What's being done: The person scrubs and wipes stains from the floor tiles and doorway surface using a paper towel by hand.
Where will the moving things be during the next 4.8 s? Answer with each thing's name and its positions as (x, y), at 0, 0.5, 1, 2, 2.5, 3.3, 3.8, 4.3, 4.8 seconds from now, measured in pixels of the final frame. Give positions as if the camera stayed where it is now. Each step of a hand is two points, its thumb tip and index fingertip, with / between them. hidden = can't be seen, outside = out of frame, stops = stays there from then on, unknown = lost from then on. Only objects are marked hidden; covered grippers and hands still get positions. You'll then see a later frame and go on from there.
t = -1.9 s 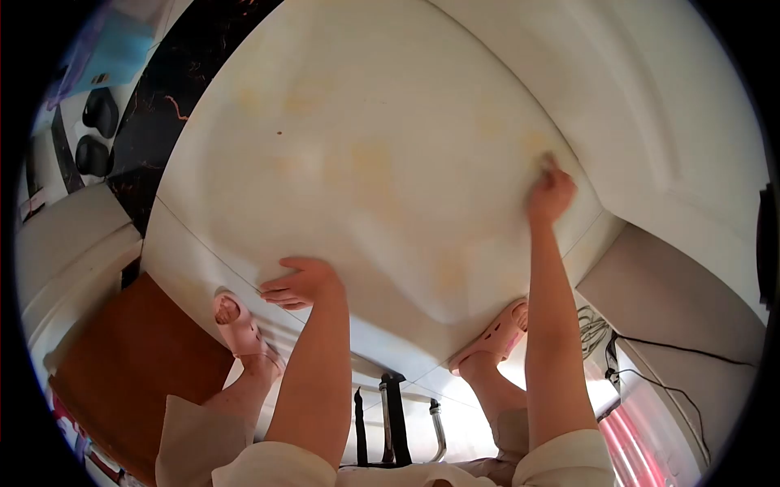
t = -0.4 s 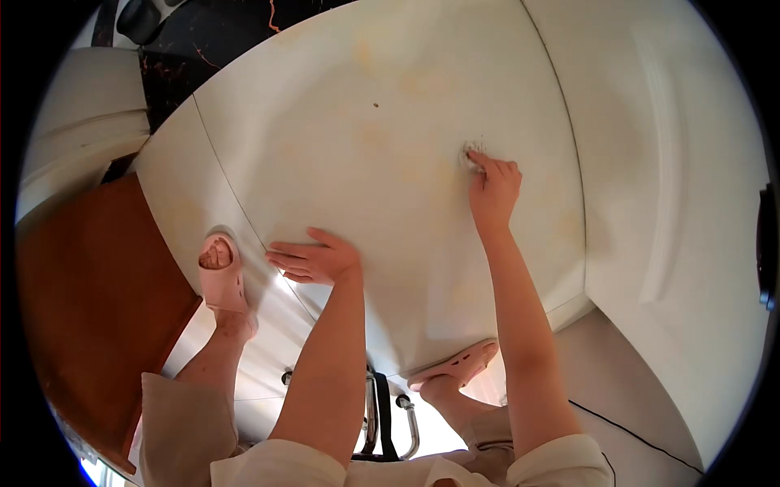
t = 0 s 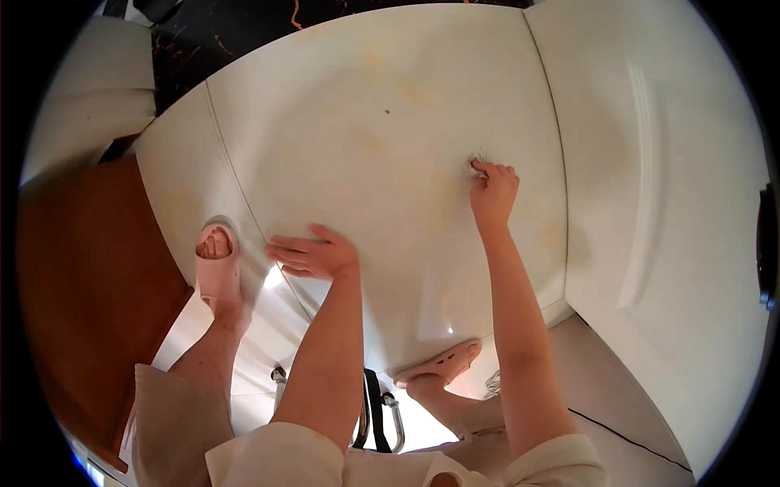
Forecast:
crumpled white paper towel: (477, 166) (374, 194) (335, 170) (245, 201) (248, 216) (378, 207) (373, 223) (350, 206) (325, 184)
left hand: (310, 221)/(271, 239) (310, 222)/(269, 238) (309, 222)/(268, 238) (238, 210)/(225, 194) (239, 213)/(229, 191) (239, 212)/(225, 190) (242, 209)/(225, 189) stops
right hand: (485, 170)/(476, 158) (402, 189)/(386, 183) (360, 164)/(343, 155) (264, 200)/(253, 195) (264, 202)/(247, 205) (378, 221)/(368, 202) (369, 235)/(365, 214) (351, 223)/(341, 203) (341, 196)/(319, 184)

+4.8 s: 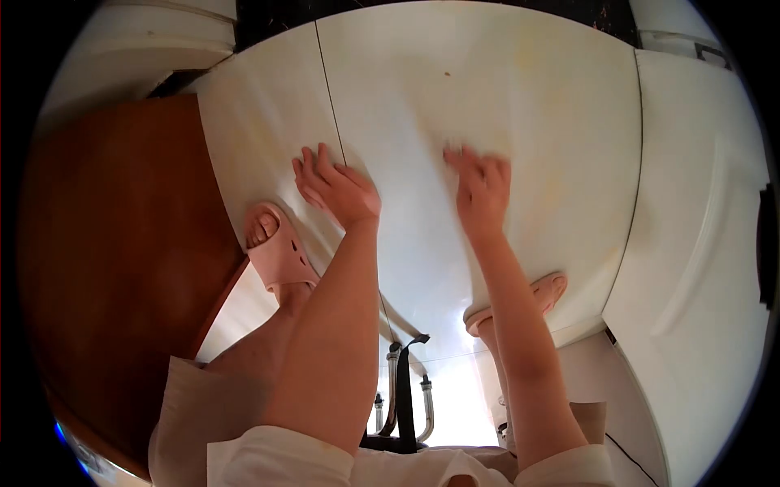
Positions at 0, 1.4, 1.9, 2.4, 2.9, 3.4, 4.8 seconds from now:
crumpled white paper towel: (451, 153) (491, 131) (399, 94) (547, 112) (390, 14) (284, 65) (452, 193)
left hand: (338, 163)/(320, 141) (341, 165)/(323, 141) (337, 166)/(318, 142) (330, 170)/(311, 147) (328, 173)/(309, 150) (328, 171)/(310, 149) (299, 146)/(288, 148)
right hand: (465, 170)/(447, 153) (518, 138)/(513, 119) (422, 108)/(408, 87) (539, 113)/(541, 92) (410, 29)/(392, 22) (309, 62)/(286, 61) (461, 200)/(444, 185)

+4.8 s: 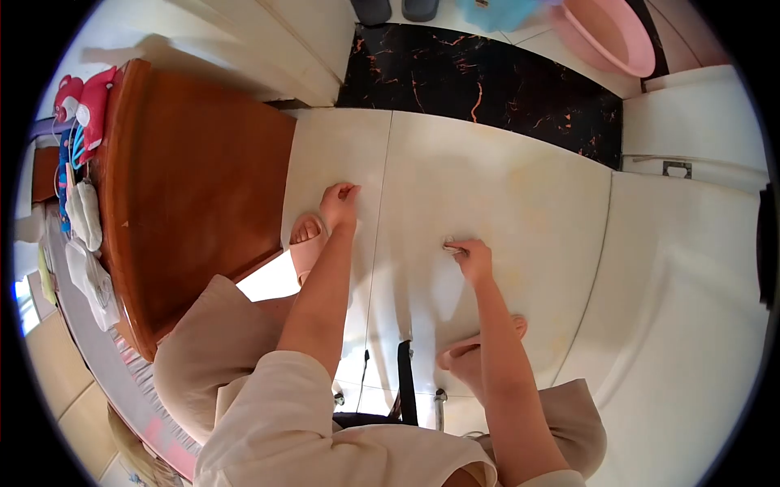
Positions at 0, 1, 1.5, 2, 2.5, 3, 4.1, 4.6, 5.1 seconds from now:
crumpled white paper towel: (452, 246) (544, 312) (544, 285) (541, 234) (595, 217) (604, 182) (499, 151) (425, 120) (474, 108)
left hand: (359, 184)/(350, 183) (498, 286)/(491, 270) outside (429, 140)/(411, 138) (468, 168)/(442, 129) (467, 160)/(446, 127) (456, 163)/(436, 128) (398, 199)/(377, 172) (398, 201)/(377, 173)
right hand: (458, 252)/(448, 239) (545, 305)/(542, 297) (552, 276)/(550, 263) (549, 225)/(547, 228) (589, 222)/(595, 211) (594, 184)/(594, 176) (510, 168)/(507, 154) (430, 135)/(425, 122) (476, 130)/(467, 119)

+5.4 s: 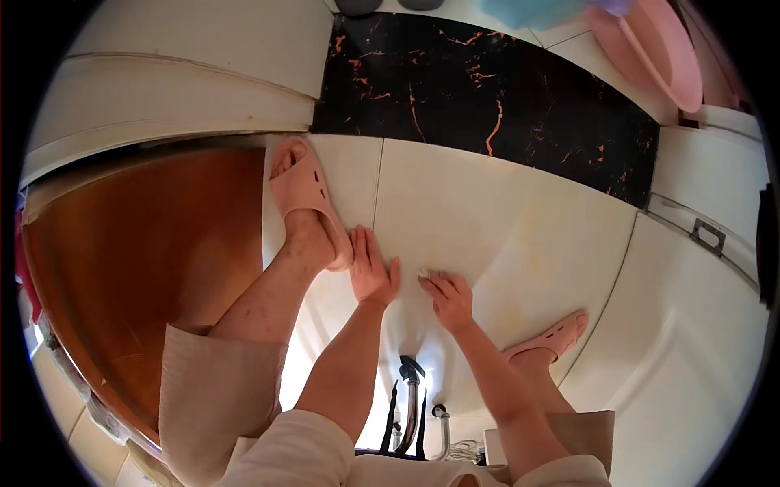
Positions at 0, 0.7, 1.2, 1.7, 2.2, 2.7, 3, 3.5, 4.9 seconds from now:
crumpled white paper towel: (424, 275) (354, 120) (339, 135) (426, 131) (471, 135) (430, 66) (533, 53) (333, 26) (362, 39)
left hand: (392, 256)/(366, 228) (394, 257)/(365, 228) (395, 261)/(366, 231) (397, 258)/(375, 229) (394, 119)/(359, 109) unknown
right hand: (432, 282)/(421, 272) (370, 132)/(359, 125) (349, 130)/(348, 127) (436, 135)/(429, 127) (486, 139)/(475, 125) (444, 80)/(439, 70) (529, 63)/(522, 50) (348, 38)/(336, 34) (374, 49)/(365, 40)

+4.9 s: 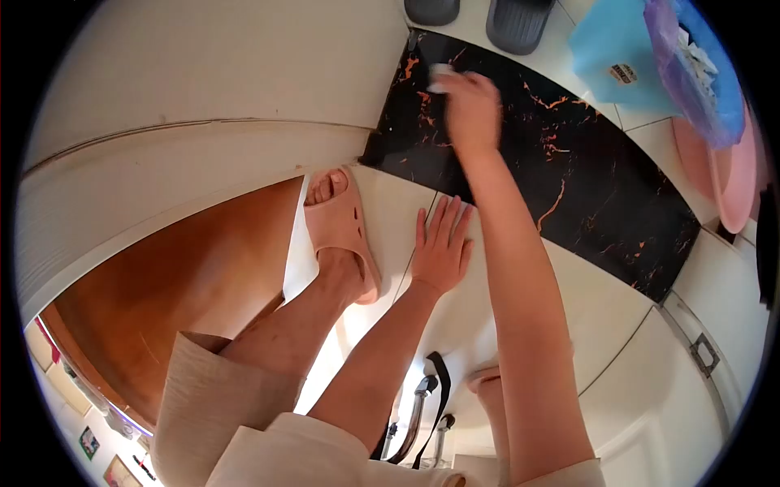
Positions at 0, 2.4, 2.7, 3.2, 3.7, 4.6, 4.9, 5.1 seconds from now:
crumpled white paper towel: (439, 78) (584, 225) (673, 275) (684, 224) (685, 207) (679, 271) (642, 266) (659, 278)
left hand: (466, 238)/(459, 203) (491, 236)/(485, 201) (572, 151)/(541, 125) (577, 151)/(552, 123) stops
right hand: (450, 93)/(442, 80) (586, 237)/(588, 224) (666, 275)/(672, 270) (684, 230)/(676, 229) (682, 220)/(685, 207) (673, 278)/(681, 269) (636, 280)/(650, 268) (650, 290)/(662, 279)

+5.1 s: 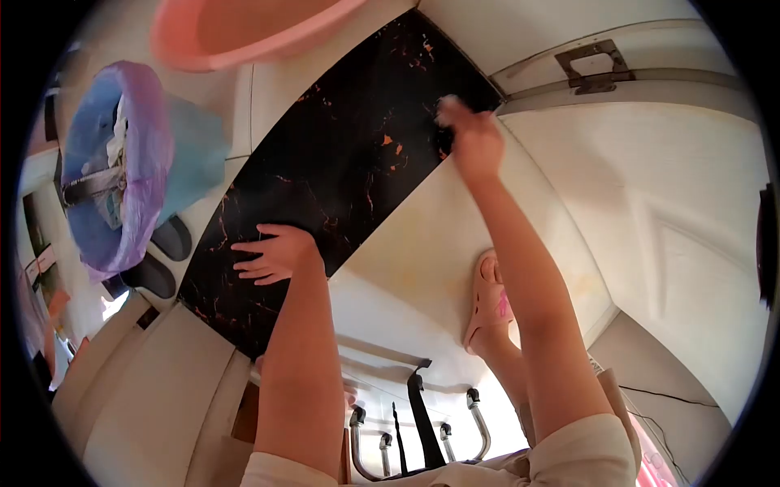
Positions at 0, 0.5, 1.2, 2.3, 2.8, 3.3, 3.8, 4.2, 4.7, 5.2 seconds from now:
crumpled white paper towel: (447, 110) (391, 103) (388, 120) (542, 187) (554, 206) (469, 234) (437, 238) (406, 252) (408, 175) (435, 160)
left hand: (257, 222)/(231, 246) (259, 224)/(230, 248) (258, 223)/(231, 246) (257, 220)/(232, 245) (253, 208)/(227, 228) (248, 207)/(225, 230) (360, 292)/(336, 277) (367, 301)/(349, 282) (365, 302)/(341, 283) (336, 343)/(305, 342)
right hand: (460, 127)/(450, 106) (401, 117)/(388, 105) (393, 137)/(382, 121) (539, 200)/(535, 176) (548, 213)/(547, 200) (484, 240)/(473, 232) (463, 241)/(452, 229) (419, 258)/(409, 247) (416, 199)/(404, 182) (432, 174)/(418, 154)

